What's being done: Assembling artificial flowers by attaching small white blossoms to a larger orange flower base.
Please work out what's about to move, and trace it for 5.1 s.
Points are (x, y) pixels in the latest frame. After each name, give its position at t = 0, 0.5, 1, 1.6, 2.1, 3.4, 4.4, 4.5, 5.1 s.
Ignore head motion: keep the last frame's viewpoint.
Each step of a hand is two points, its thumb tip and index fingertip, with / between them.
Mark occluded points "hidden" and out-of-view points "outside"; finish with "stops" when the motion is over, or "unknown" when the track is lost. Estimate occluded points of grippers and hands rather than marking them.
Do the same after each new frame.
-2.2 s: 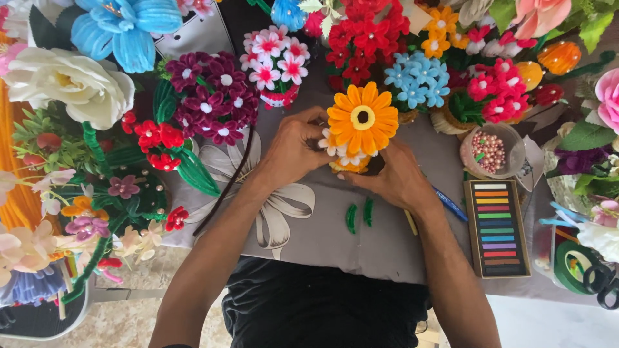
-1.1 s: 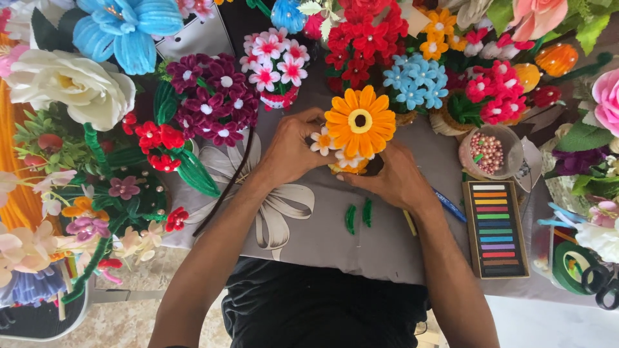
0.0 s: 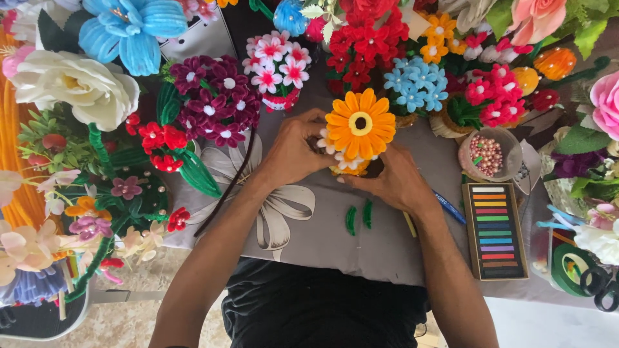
left hand: (348, 158)/(341, 145) (345, 158)/(343, 142) (343, 160)/(343, 142) (345, 161)/(344, 146) (346, 161)/(344, 147) (348, 160)/(341, 148) (350, 158)/(346, 142) (349, 157)/(346, 142) (339, 175)/(346, 130)
right hand: (345, 178)/(355, 128) (350, 179)/(361, 123) (358, 179)/(359, 166) (350, 175)/(361, 181) (353, 174)/(365, 180) (354, 175)/(363, 180) (354, 175)/(363, 178) (354, 175)/(361, 177) (358, 178)/(380, 152)

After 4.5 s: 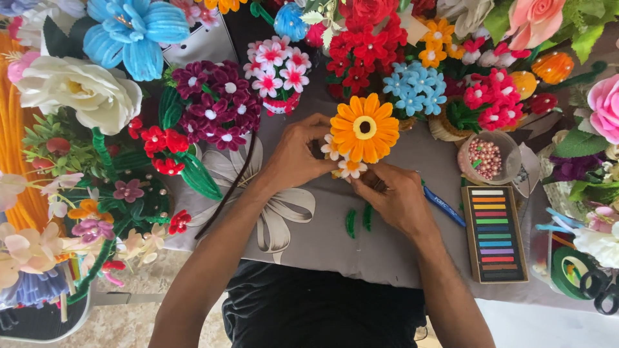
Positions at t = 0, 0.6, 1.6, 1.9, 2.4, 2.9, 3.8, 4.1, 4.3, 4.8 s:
orange flower with small white blossoms in a yellow pot: (360, 139) (360, 139) (368, 127) (365, 116) (359, 113) (357, 115) (357, 117) (361, 121) stops
left hand: (349, 160)/(346, 146) (339, 178)/(346, 134) (354, 178)/(355, 128) (349, 169)/(351, 120) (326, 113)/(352, 120) (332, 120)/(354, 127) (335, 123)/(349, 118) (337, 129)/(350, 124) stops
right hand: (354, 178)/(361, 180) (359, 182)/(380, 155) (354, 179)/(368, 135) (351, 171)/(368, 118) (348, 170)/(368, 118) (348, 171)/(370, 120) (360, 157)/(369, 128) (366, 149)/(368, 125) stops

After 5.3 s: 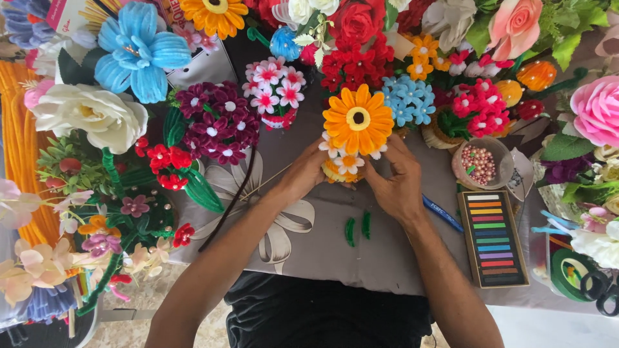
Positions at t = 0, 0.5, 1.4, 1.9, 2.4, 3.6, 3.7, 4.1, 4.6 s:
orange flower with small white blossoms in a yellow pot: (354, 133) (356, 135) (355, 135) (354, 135) (353, 135) (323, 115) stops
left hand: (334, 143)/(346, 134) (334, 143)/(345, 135) (335, 144)/(346, 135) (333, 144)/(345, 135) (332, 142)/(345, 135) (302, 115)/(323, 120) stops
right hand: (361, 155)/(359, 134) (360, 156)/(361, 134) (361, 154)/(360, 134) (361, 155)/(360, 136) (360, 156)/(362, 137) (340, 173)/(347, 147) stops

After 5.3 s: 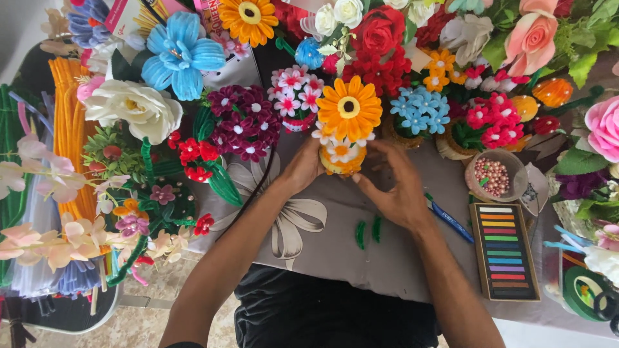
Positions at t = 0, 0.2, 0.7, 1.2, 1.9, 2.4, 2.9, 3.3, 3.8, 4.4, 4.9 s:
orange flower with small white blossoms in a yellow pot: (346, 126) (348, 131) (352, 151) (344, 153) (341, 161) (341, 161) (344, 159) (346, 160) (344, 160) (345, 158) (356, 149)
right hand: (355, 174)/(369, 140) (369, 164)/(370, 143) (366, 164)/(362, 148) (353, 172)/(348, 153) (350, 184)/(346, 167) (348, 185)/(343, 164) (350, 184)/(344, 169) (350, 184)/(344, 170) (348, 184)/(342, 172) (350, 180)/(343, 161) (351, 195)/(371, 140)

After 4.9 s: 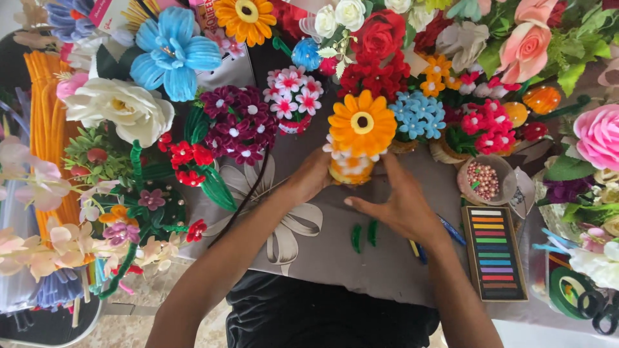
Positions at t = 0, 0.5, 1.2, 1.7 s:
orange flower with small white blossoms in a yellow pot: (353, 155) (362, 146) (359, 154) (361, 159)
right hand: (349, 202)/(369, 147) (350, 193)/(371, 145) (346, 195)/(362, 157) (347, 200)/(362, 164)

